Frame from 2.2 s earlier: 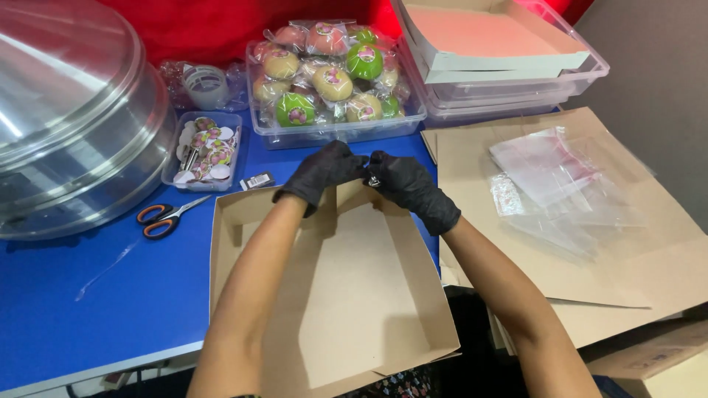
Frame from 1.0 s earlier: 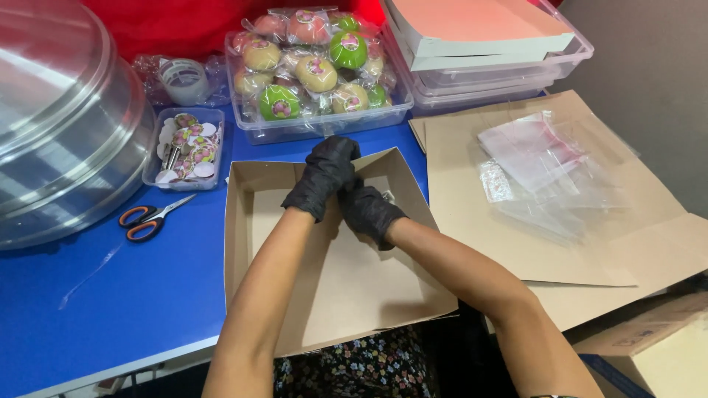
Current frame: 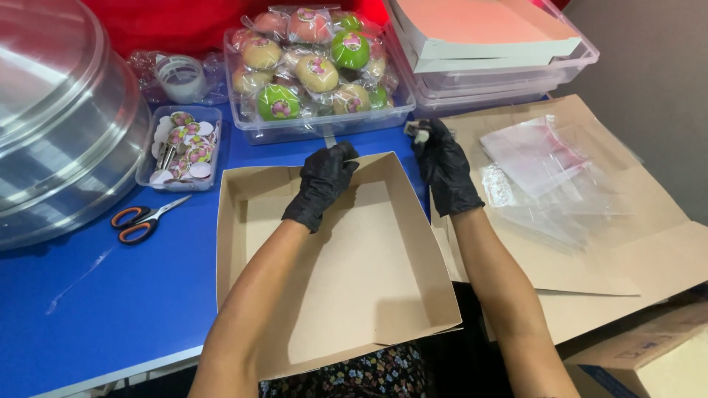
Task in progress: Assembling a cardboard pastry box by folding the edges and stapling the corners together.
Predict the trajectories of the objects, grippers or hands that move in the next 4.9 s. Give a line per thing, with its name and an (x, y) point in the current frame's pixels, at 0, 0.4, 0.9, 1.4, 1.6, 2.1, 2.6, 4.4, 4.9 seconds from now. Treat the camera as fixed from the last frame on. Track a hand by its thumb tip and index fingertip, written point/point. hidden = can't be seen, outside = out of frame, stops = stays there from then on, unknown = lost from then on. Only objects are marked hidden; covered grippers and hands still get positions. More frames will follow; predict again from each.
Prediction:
deep cardboard pastry box: (335, 263) (338, 265) (337, 266) (339, 268) (338, 268) (340, 269) (338, 270) (337, 235) (351, 232)
small metal stapler: (417, 132) (396, 136) (384, 143) (375, 139) (379, 142) (382, 139) (386, 139) hidden (308, 337)
left hand: (355, 167)/(355, 156) (356, 168)/(351, 153) (356, 172)/(351, 156) (357, 171)/(350, 155) (357, 171)/(350, 156) (360, 170)/(356, 152) (379, 172)/(373, 147) (256, 209)/(240, 184) (254, 210)/(256, 190)
right hand: (430, 132)/(428, 126) (380, 152)/(382, 131) (366, 166)/(365, 147) (367, 144)/(366, 142) (361, 163)/(365, 154) (362, 160)/(369, 156) (365, 158)/(371, 154) (376, 167)/(393, 145) (319, 318)/(317, 311)

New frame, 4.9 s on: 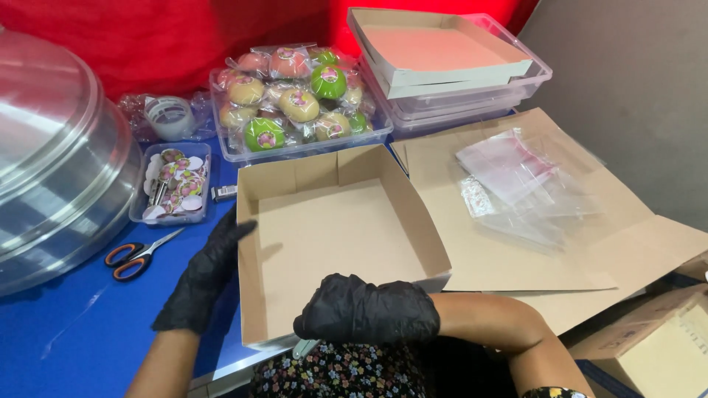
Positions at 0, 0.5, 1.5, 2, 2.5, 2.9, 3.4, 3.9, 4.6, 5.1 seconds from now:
deep cardboard pastry box: (337, 241) (234, 171) (502, 5) (526, 1) (480, 21) (473, 17) (474, 22) outside (449, 17) (475, 5)
small metal stapler: (303, 347) (286, 362) (447, 24) (490, 13) (464, 46) (456, 56) (472, 44) (479, 8) (532, 3) (519, 26)
shallow cardboard box lids: (438, 51) (438, 51) (398, 57) (397, 49) (423, 94) (423, 79) (422, 78) (432, 60) (497, 85) (497, 85)
left hand: (244, 225)/(244, 208) (176, 279)/(174, 231) (428, 63)/(368, 104) (318, 90)/(319, 71) (400, 97)/(368, 82) (383, 96)/(385, 75) (405, 126)/(409, 112) (448, 93)/(408, 68) (366, 7)/(367, 17) (361, 62)/(374, 15)
right hand: (313, 327)/(310, 320) (315, 264)/(317, 252) (478, 13)/(471, 16) (521, 14)/(506, 0) (496, 45)/(484, 34) (469, 64)/(466, 41) (472, 47)/(479, 23) (482, 4)/outside (489, 41)/outside (498, 39)/(515, 20)

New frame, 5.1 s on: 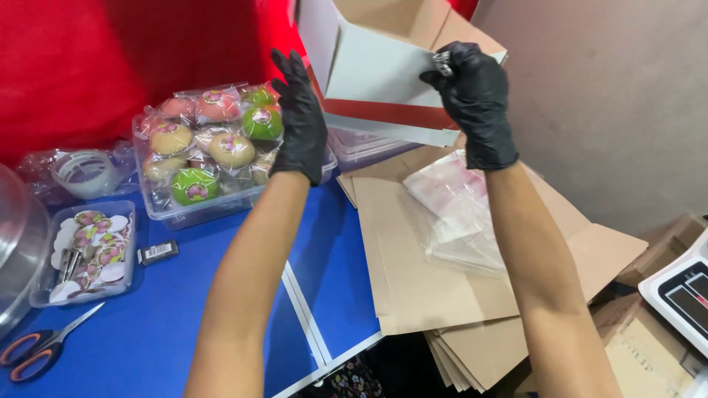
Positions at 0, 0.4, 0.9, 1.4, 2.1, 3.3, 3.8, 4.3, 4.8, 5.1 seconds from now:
deep cardboard pastry box: (398, 44) (396, 62) (385, 59) (402, 55) (437, 36) (397, 56) (378, 53) (377, 87) stops
small metal stapler: (444, 63) (379, 81) (373, 83) (404, 68) (456, 53) (399, 99) (379, 89) (396, 105) (402, 213) (406, 214)
shallow cardboard box lids: (382, 116) (316, 111) (327, 115) (364, 110) (360, 91) (366, 127) (366, 119) (371, 122) stops
flat cardboard box blank: (454, 245) (454, 245) (454, 245) (454, 245) (454, 245) (454, 245) (454, 245) (454, 245) (439, 249) (421, 255)
left hand: (291, 106)/(298, 58) (399, 136)/(353, 102) (404, 129)/(345, 101) (400, 176)/(430, 131) (364, 118)/(349, 130) (347, 142)/(333, 129) (369, 139)/(350, 119) (331, 236)/(334, 240) (378, 248)/(364, 242) (359, 253)/(348, 245)
right hand: (426, 76)/(439, 58) (382, 90)/(390, 70) (380, 91)/(389, 66) (410, 78)/(419, 58) (452, 55)/(465, 38) (400, 102)/(405, 92) (381, 90)/(374, 59) (394, 109)/(389, 69) (402, 222)/(401, 201) (406, 221)/(405, 198)

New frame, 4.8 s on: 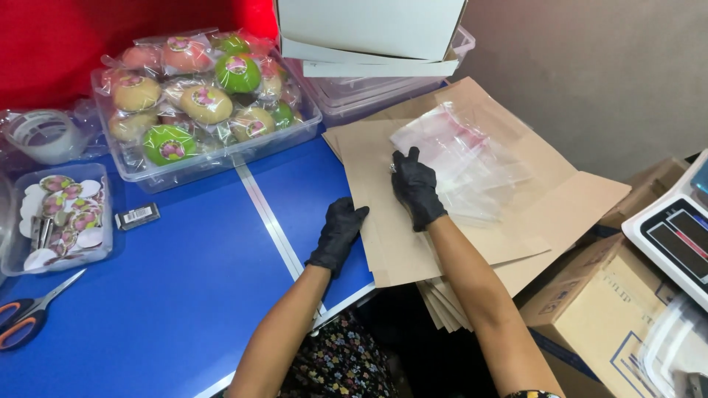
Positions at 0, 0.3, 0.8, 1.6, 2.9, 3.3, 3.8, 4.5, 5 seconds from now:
small metal stapler: (395, 168) (400, 170) (400, 173) (421, 171) (216, 213) (183, 217) (182, 219) (173, 217) (220, 228)
flat cardboard box blank: (434, 199) (416, 205) (414, 217) (240, 272) (261, 289) (280, 286) (278, 284) (271, 284) (231, 330)
left hand: (372, 202)/(358, 198) (354, 207)/(342, 201) (355, 207)/(334, 207) (172, 266)/(153, 264) (184, 226)/(170, 215) (191, 228)/(177, 222) (180, 222)/(163, 208) (194, 234)/(172, 218) (213, 207)/(208, 187)
right hand: (395, 177)/(394, 156) (399, 175)/(398, 153) (402, 176)/(401, 156) (420, 173)/(423, 153) (260, 201)/(252, 182) (234, 210)/(231, 187) (235, 204)/(232, 190) (233, 203)/(223, 187) (271, 215)/(269, 193)

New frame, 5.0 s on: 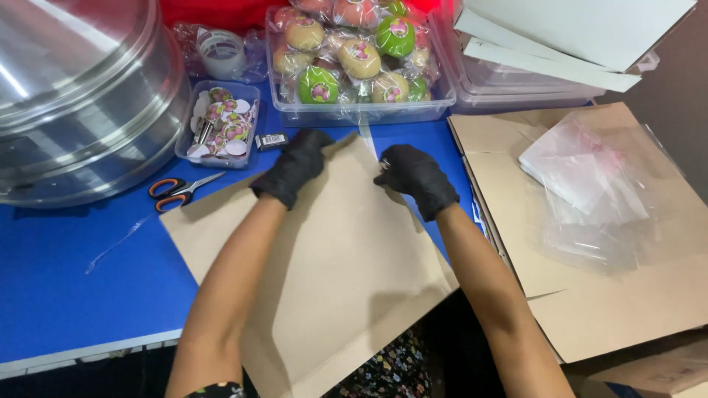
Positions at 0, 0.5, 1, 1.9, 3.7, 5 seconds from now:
small metal stapler: (384, 166) (417, 166) (409, 159) (451, 179) stops
flat cardboard box blank: (326, 265) (354, 276) (355, 273) (351, 274) (345, 273) (355, 274)
left hand: (325, 155)/(326, 136) (367, 177)/(368, 167) (372, 167)/(370, 167) (378, 166)/(375, 165) (305, 163)/(302, 172) (340, 204)/(347, 182)
right hand: (379, 178)/(383, 157) (401, 169)/(404, 150) (395, 164)/(399, 152) (391, 169)/(390, 157) (410, 186)/(411, 190) (427, 197)/(426, 191)

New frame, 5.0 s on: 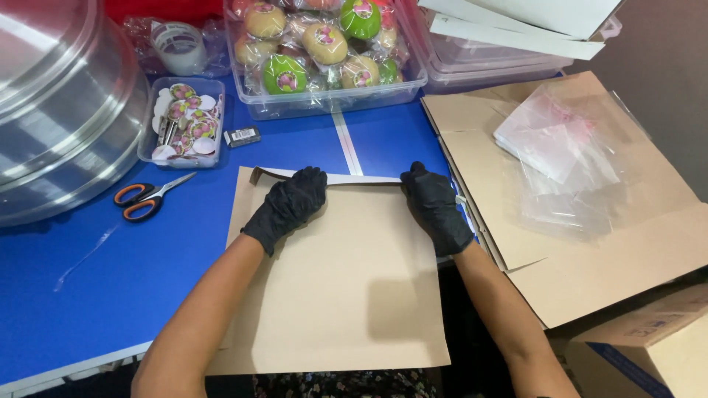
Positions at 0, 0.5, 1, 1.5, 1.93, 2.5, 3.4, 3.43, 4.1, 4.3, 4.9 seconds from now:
small metal stapler: (460, 200) (460, 200) (460, 200) (460, 200) (460, 200) (430, 145) (371, 131) (371, 130) (369, 139) (373, 135) (364, 135)
flat cardboard box blank: (337, 271) (337, 269) (341, 269) (348, 279) (310, 258) (300, 271) stops
left hand: (317, 202)/(322, 179) (255, 195)/(240, 190) (311, 170)/(315, 164) (346, 174)/(343, 168) (342, 154)/(340, 146) (357, 167)/(355, 160) (352, 166)/(345, 150) stops
right hand: (402, 187)/(401, 181) (411, 185)/(410, 181) (352, 158)/(350, 150) (359, 160)/(362, 157) (426, 112)/(426, 109) (414, 136)/(416, 151) (361, 149)/(361, 129) (360, 150)/(360, 131) (360, 154)/(360, 147) (361, 153)/(361, 143) (354, 155)/(356, 147)

